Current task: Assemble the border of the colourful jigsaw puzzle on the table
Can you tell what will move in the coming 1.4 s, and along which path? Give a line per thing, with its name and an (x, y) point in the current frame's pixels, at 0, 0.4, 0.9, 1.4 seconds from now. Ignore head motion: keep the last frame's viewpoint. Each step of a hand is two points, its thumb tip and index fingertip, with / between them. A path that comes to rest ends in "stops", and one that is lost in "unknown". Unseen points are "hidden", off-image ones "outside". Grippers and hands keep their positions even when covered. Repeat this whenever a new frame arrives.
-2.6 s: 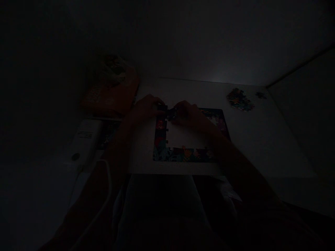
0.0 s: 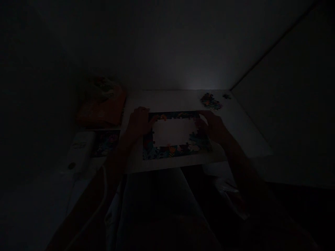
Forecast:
left hand: (155, 117)/(148, 111) (158, 145)/(148, 127) (164, 147)/(146, 126) (168, 148)/(148, 126)
right hand: (196, 119)/(194, 112) (191, 144)/(192, 128) (192, 144)/(194, 127) (198, 150)/(203, 134)

